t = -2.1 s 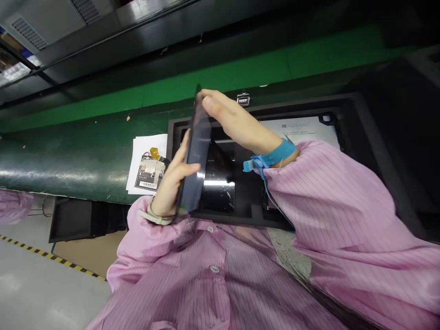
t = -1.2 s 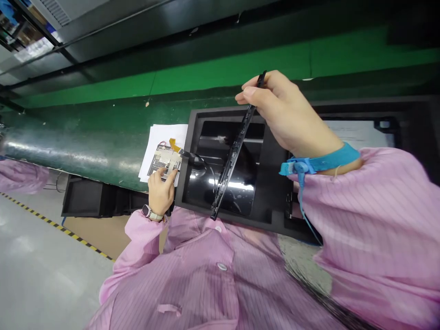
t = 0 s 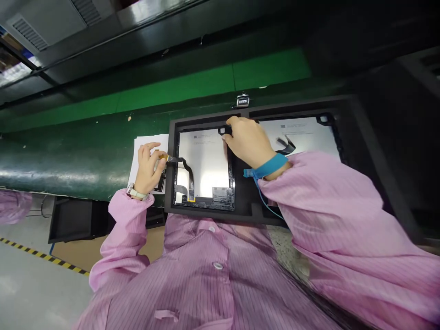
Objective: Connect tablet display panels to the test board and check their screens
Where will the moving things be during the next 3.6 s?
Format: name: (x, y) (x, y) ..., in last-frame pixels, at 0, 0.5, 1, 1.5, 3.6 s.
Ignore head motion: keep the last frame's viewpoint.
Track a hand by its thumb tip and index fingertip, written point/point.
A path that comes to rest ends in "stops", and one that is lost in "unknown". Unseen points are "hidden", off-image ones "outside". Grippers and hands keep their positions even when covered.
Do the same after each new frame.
orange test board flex cable: (161, 154) (168, 160) (152, 157) stops
left hand: (163, 158)/(166, 156) (169, 161)/(168, 164) (131, 158)/(118, 148) (183, 192)/(183, 168) unknown
right hand: (226, 135)/(224, 124) (171, 163)/(172, 167) (198, 131)/(196, 141) (216, 128)/(219, 126) (218, 123)/(210, 125)

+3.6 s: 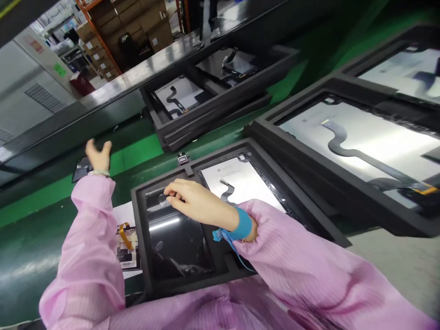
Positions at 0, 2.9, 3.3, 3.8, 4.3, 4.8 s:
tablet display panel with ribbon cable: (176, 234) (176, 234) (179, 231) (160, 233) (137, 246) (177, 221)
right hand: (169, 197)/(165, 199) (194, 147)/(194, 138) (194, 238)/(191, 209) (163, 275)/(159, 216) (173, 249)/(178, 217) (197, 229)/(195, 198)

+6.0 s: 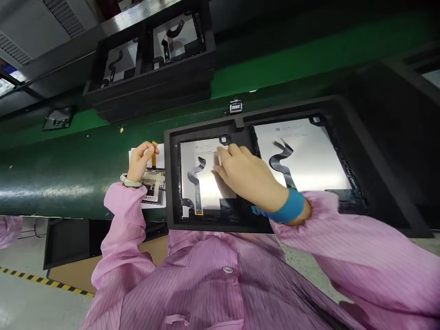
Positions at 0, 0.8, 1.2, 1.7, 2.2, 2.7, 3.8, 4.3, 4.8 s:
orange test board flex cable: (154, 153) (175, 165) (174, 168) (178, 173) (180, 175) (181, 174) (182, 176) (159, 172) (159, 172)
left hand: (155, 146)/(157, 155) (177, 164)/(177, 170) (175, 166)/(173, 173) (179, 171)/(176, 178) (180, 172)/(178, 178) (180, 172)/(178, 178) (186, 174)/(177, 178) (146, 181)/(152, 179) (161, 206)/(164, 191)
right hand: (216, 166)/(216, 158) (175, 174)/(194, 174) (183, 165)/(189, 175) (180, 175)/(187, 179) (181, 178)/(187, 180) (182, 176)/(188, 180) (183, 178)/(187, 180) (210, 191)/(209, 171) (227, 208)/(231, 180)

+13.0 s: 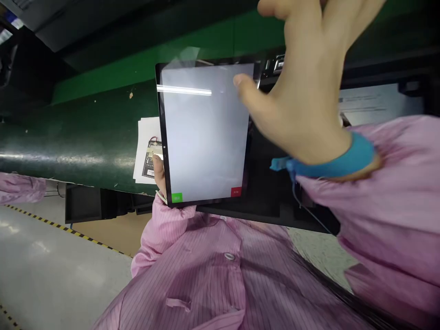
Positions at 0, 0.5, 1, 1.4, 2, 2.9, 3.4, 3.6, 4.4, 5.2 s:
tablet display panel with ribbon cable: (206, 133) (206, 136) (206, 140) (224, 136) (225, 137) (226, 149) (226, 153) (226, 153) (226, 153) (241, 147)
orange test board flex cable: (154, 139) (154, 139) (154, 139) (154, 139) (154, 139) (176, 146) (184, 152) (183, 151) (161, 131) (174, 134)
right hand: (235, 83)/(255, 17) (200, 156)/(184, 142) (222, 131)/(220, 80) (240, 134)/(204, 109) (242, 137)/(208, 110) unknown

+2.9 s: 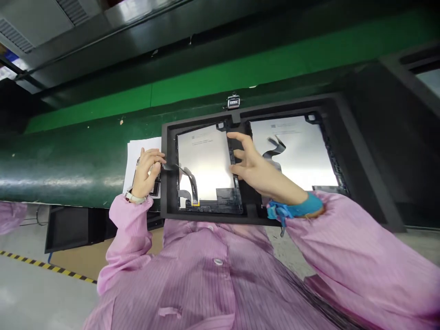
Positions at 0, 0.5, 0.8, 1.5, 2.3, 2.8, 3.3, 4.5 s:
tablet display panel with ribbon cable: (200, 165) (202, 169) (202, 169) (202, 169) (207, 163) (195, 98) (186, 49) (159, 62)
tablet display panel with ribbon cable: (294, 159) (294, 159) (294, 159) (294, 159) (294, 159) (294, 159) (294, 159) (284, 160)
orange test board flex cable: (161, 164) (167, 168) (166, 167) (148, 152) (155, 155) stops
left hand: (158, 163)/(164, 165) (168, 165)/(166, 173) (166, 164)/(167, 171) (144, 156)/(145, 155) (178, 160)/(172, 158) unknown

